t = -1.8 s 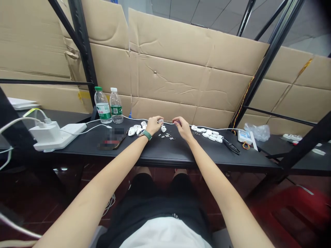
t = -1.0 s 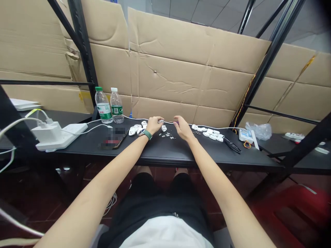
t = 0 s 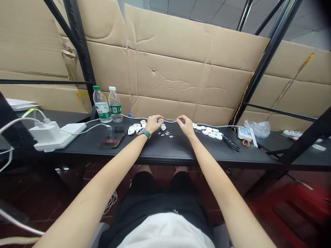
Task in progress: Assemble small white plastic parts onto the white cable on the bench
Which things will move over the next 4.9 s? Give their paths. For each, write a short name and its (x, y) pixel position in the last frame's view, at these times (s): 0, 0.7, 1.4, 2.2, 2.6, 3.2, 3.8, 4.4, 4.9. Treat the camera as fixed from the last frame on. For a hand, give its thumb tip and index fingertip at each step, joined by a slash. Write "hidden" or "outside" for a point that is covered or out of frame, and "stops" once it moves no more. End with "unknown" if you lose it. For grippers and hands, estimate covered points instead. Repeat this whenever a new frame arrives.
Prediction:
small screwdriver with red and purple handle: (177, 121) (173, 122) (172, 125) (171, 125) (172, 126) (172, 125) (173, 130) (181, 122) (182, 122)
small white plastic shell: (160, 121) (166, 123) (166, 125) (166, 125) (166, 126) (167, 126) (157, 122) (154, 126) (154, 126)
left hand: (162, 122)/(165, 120) (168, 125)/(171, 119) (169, 128)/(172, 120) (169, 128)/(171, 125) (169, 128)/(172, 125) (171, 127)/(171, 125) (157, 122)/(159, 120) (150, 116)/(150, 118) (142, 122)/(137, 123)
right hand: (177, 119)/(177, 121) (172, 125)/(172, 124) (171, 126)/(170, 128) (170, 126)/(170, 126) (170, 127)/(170, 126) (172, 127)/(171, 127) (173, 132)/(172, 132) (180, 123)/(179, 128) (182, 123)/(181, 127)

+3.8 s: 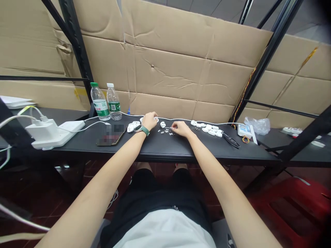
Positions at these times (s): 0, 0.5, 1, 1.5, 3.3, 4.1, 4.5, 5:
small screwdriver with red and purple handle: (173, 127) (180, 119) stops
left hand: (157, 119)/(158, 117) (150, 113)/(149, 115) (141, 119)/(136, 121) unknown
right hand: (173, 129)/(172, 129) (180, 121)/(179, 125) stops

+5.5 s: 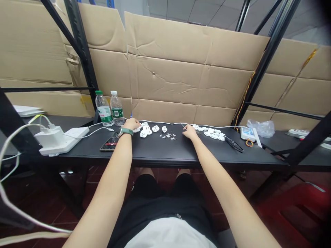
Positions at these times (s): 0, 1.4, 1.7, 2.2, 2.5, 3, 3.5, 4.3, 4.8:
small screwdriver with red and purple handle: (184, 127) (181, 125) (182, 125) (182, 125) (181, 125) (181, 125) (181, 125) (178, 129) (177, 132)
small white plastic shell: (143, 134) (144, 132) (144, 132) (145, 131) (145, 132) (146, 129) (146, 126) hidden hidden
right hand: (184, 133)/(184, 130) (184, 127)/(179, 126) (184, 127)/(179, 126) (184, 127)/(179, 126) (184, 127)/(179, 126) (184, 127)/(179, 126) (183, 127)/(179, 127) (180, 131)/(176, 130) (180, 134)/(174, 131)

